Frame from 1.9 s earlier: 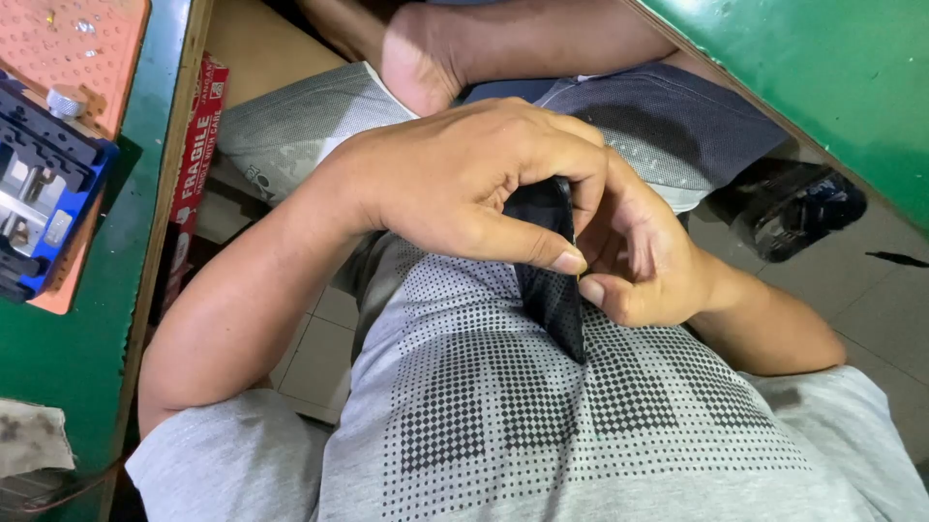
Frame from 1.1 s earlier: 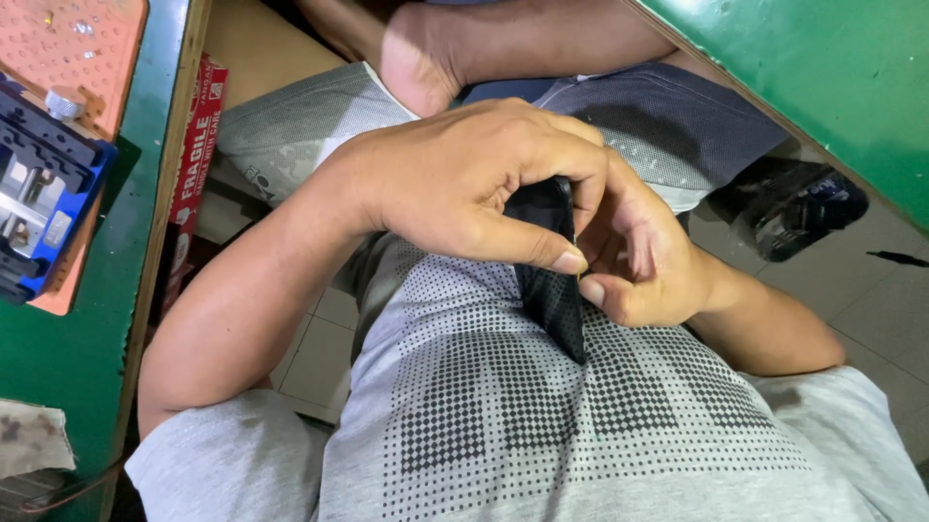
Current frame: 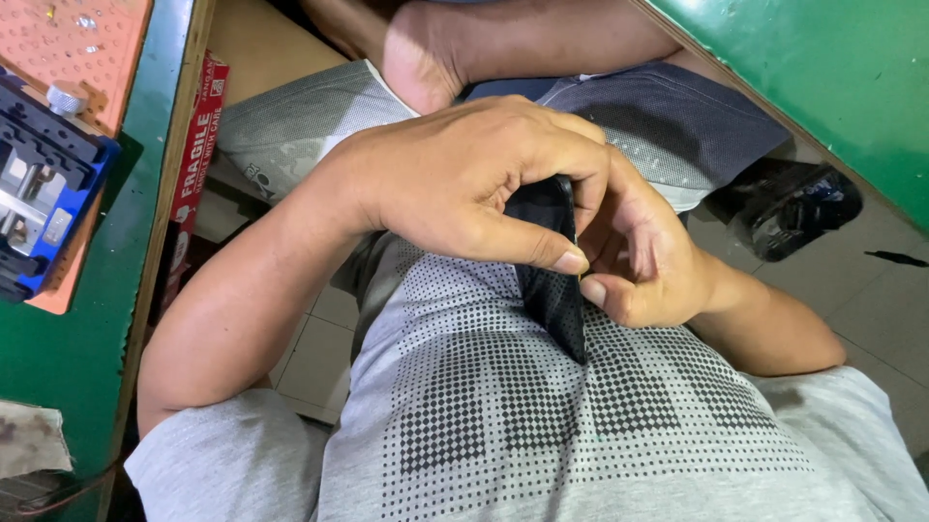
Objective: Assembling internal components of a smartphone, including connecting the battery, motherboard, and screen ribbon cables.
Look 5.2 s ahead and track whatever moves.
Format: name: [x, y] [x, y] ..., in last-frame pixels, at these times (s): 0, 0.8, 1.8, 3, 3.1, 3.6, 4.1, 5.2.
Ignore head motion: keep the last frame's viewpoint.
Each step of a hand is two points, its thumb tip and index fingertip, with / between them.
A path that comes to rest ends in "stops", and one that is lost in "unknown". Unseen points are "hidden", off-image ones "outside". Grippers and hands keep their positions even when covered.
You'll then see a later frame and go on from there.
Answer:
black smartphone with open back: [550, 268] [546, 266] outside outside outside outside outside outside
left hand: [581, 265]/[578, 225] [577, 265]/[572, 224] outside outside outside outside outside outside
right hand: [582, 282]/[581, 220] [578, 280]/[580, 221] outside unknown

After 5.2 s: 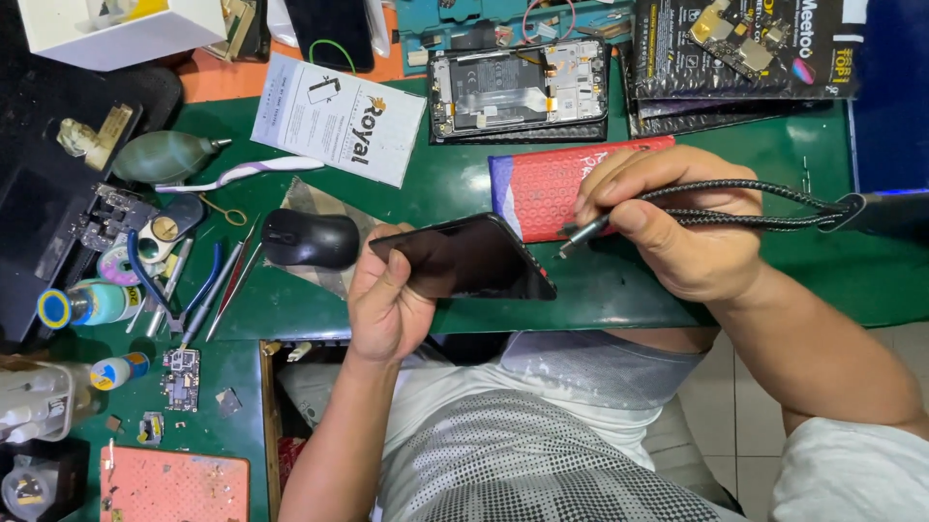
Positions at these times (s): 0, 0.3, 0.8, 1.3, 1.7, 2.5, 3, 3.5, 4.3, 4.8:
black smartphone with open back: [462, 258] [472, 256] [454, 276] [438, 288] [433, 252] [458, 254] [472, 251] [473, 240] [468, 237] [460, 236]
braided multi-plug charging cable with blue-lit tester: [718, 203] [731, 234] [717, 240] [660, 263] [694, 243] [696, 243] [707, 233] [694, 236] [672, 213] [672, 225]
left hand: [399, 257]/[403, 242] [405, 255]/[406, 241] [398, 263]/[401, 251] [384, 269]/[387, 252] [377, 256]/[394, 235] [394, 253]/[398, 241] [405, 253]/[404, 239] [409, 250]/[406, 242] [405, 245]/[405, 239] [406, 241]/[403, 226]
right hand: [620, 213]/[603, 202] [619, 218]/[615, 205] [604, 243]/[597, 204] [551, 272]/[541, 234] [592, 267]/[596, 226] [589, 248]/[603, 214] [598, 228]/[637, 177] [593, 213]/[643, 173] [567, 212]/[572, 170] [546, 227]/[555, 240]

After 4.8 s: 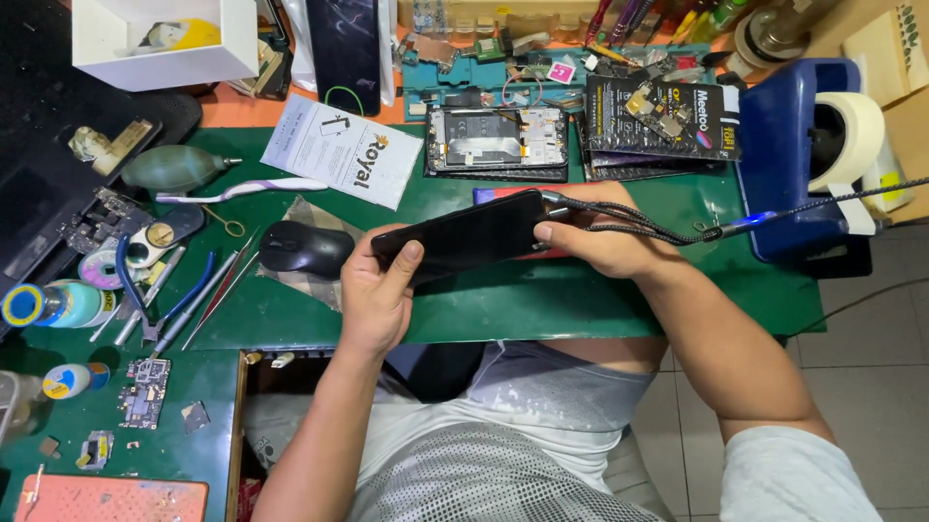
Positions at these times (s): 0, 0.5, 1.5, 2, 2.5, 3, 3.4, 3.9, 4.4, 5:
black smartphone with open back: [462, 236] [468, 236] [469, 239] [481, 257] [475, 258] [467, 243] stops
left hand: [410, 244]/[408, 232] [431, 257]/[416, 229] [430, 258]/[416, 233] [442, 281]/[427, 283] [435, 277]/[418, 277] [428, 275]/[408, 257] stops
right hand: [535, 225]/[542, 235] [541, 214]/[558, 230] [546, 220]/[564, 234] [560, 250]/[556, 220] [552, 249]/[553, 221] [551, 234]/[562, 223] [545, 232]/[558, 220] [550, 238]/[562, 231] [540, 235]/[557, 226] [544, 234]/[558, 223]

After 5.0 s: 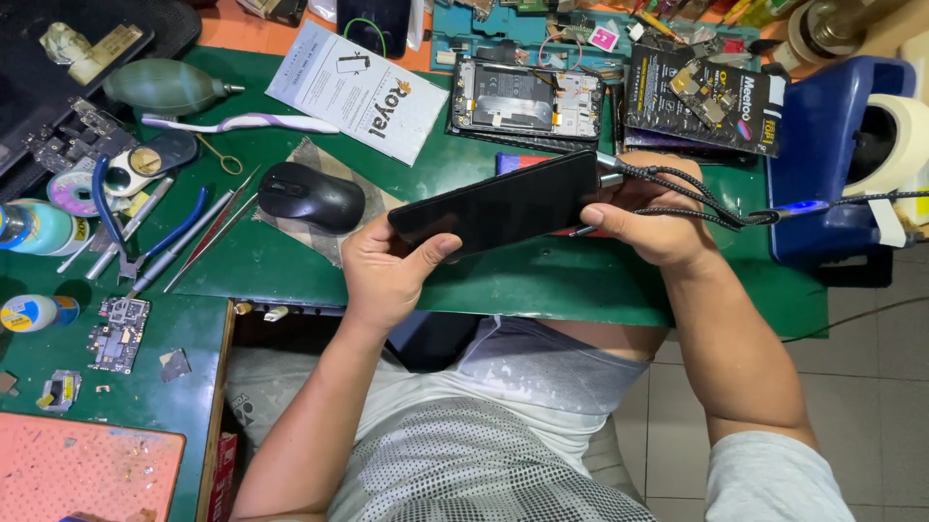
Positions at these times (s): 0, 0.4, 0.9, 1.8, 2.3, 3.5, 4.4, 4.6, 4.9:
black smartphone with open back: [498, 204] [498, 205] [497, 206] [495, 206] [495, 206] [632, 135] outside outside outside
braided multi-plug charging cable with blue-lit tester: [685, 194] [685, 195] [684, 196] [681, 195] [682, 196] [771, 259] hidden hidden hidden
left hand: [450, 236]/[433, 220] [449, 236]/[431, 222] [450, 237]/[433, 223] [447, 236]/[432, 220] [448, 235]/[430, 218] [555, 142]/[544, 112] unknown
right hand: [581, 208]/[598, 199] [579, 210]/[597, 198] [577, 211]/[595, 198] [577, 210]/[593, 196] [577, 211]/[589, 193] [683, 221]/[695, 215] outside outside/[927, 166] outside/[896, 130]

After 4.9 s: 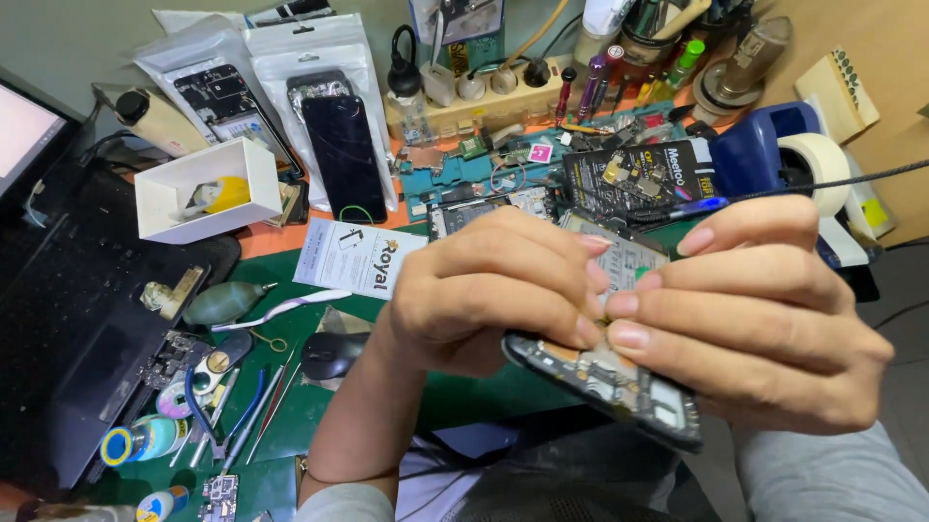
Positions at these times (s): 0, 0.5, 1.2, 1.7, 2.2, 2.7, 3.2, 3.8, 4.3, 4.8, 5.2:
black smartphone with open back: [607, 341] [568, 314] [521, 284] [525, 289] [505, 255] [510, 287] [476, 263] [471, 235] [502, 235] [566, 273] [560, 274]
left hand: [537, 321]/[588, 327] [645, 363]/[543, 287] [573, 336]/[483, 269] [567, 345]/[492, 268] [555, 311]/[476, 239] [552, 350]/[486, 259] [431, 329]/[461, 177] [392, 265]/[479, 98] [507, 233]/[481, 106] [562, 306]/[557, 143] [554, 282]/[559, 136]
right hand: [656, 345]/[614, 330] [647, 347]/[584, 288] [618, 319]/[566, 282] [620, 315]/[565, 286] [601, 303]/[572, 263] [603, 335]/[566, 293] [514, 363]/[505, 287] [480, 334]/[497, 217] [556, 296]/[597, 148] [598, 257]/[583, 218] [588, 241]/[576, 204]

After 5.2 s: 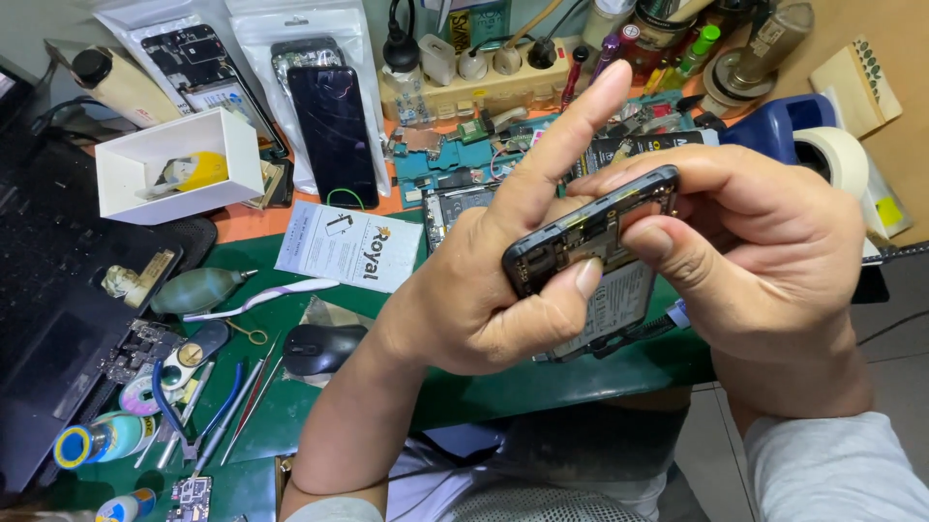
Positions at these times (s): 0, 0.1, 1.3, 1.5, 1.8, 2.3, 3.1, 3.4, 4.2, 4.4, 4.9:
black smartphone with open back: [598, 261] [586, 254] [592, 255] [602, 255] [593, 256] [534, 195] [532, 291] [483, 255] [486, 183] [509, 186] [509, 191]
left hand: [597, 270]/[606, 95] [586, 263]/[586, 81] [597, 277]/[592, 81] [602, 287]/[618, 100] [592, 270]/[652, 133] [490, 167]/[493, 42] [579, 296]/[486, 269] [502, 192]/[423, 228] [488, 202]/[435, 148] [514, 195]/[469, 152] [517, 204]/[478, 158]
right hand: [633, 223]/[615, 181] [618, 241]/[603, 168] [621, 245]/[625, 170] [647, 245]/[634, 188] [639, 240]/[637, 198] [517, 312]/[586, 124] [586, 377]/[500, 265] [546, 318]/[517, 262] [553, 261]/[543, 204] [592, 232]/[572, 200] [577, 232]/[567, 215]

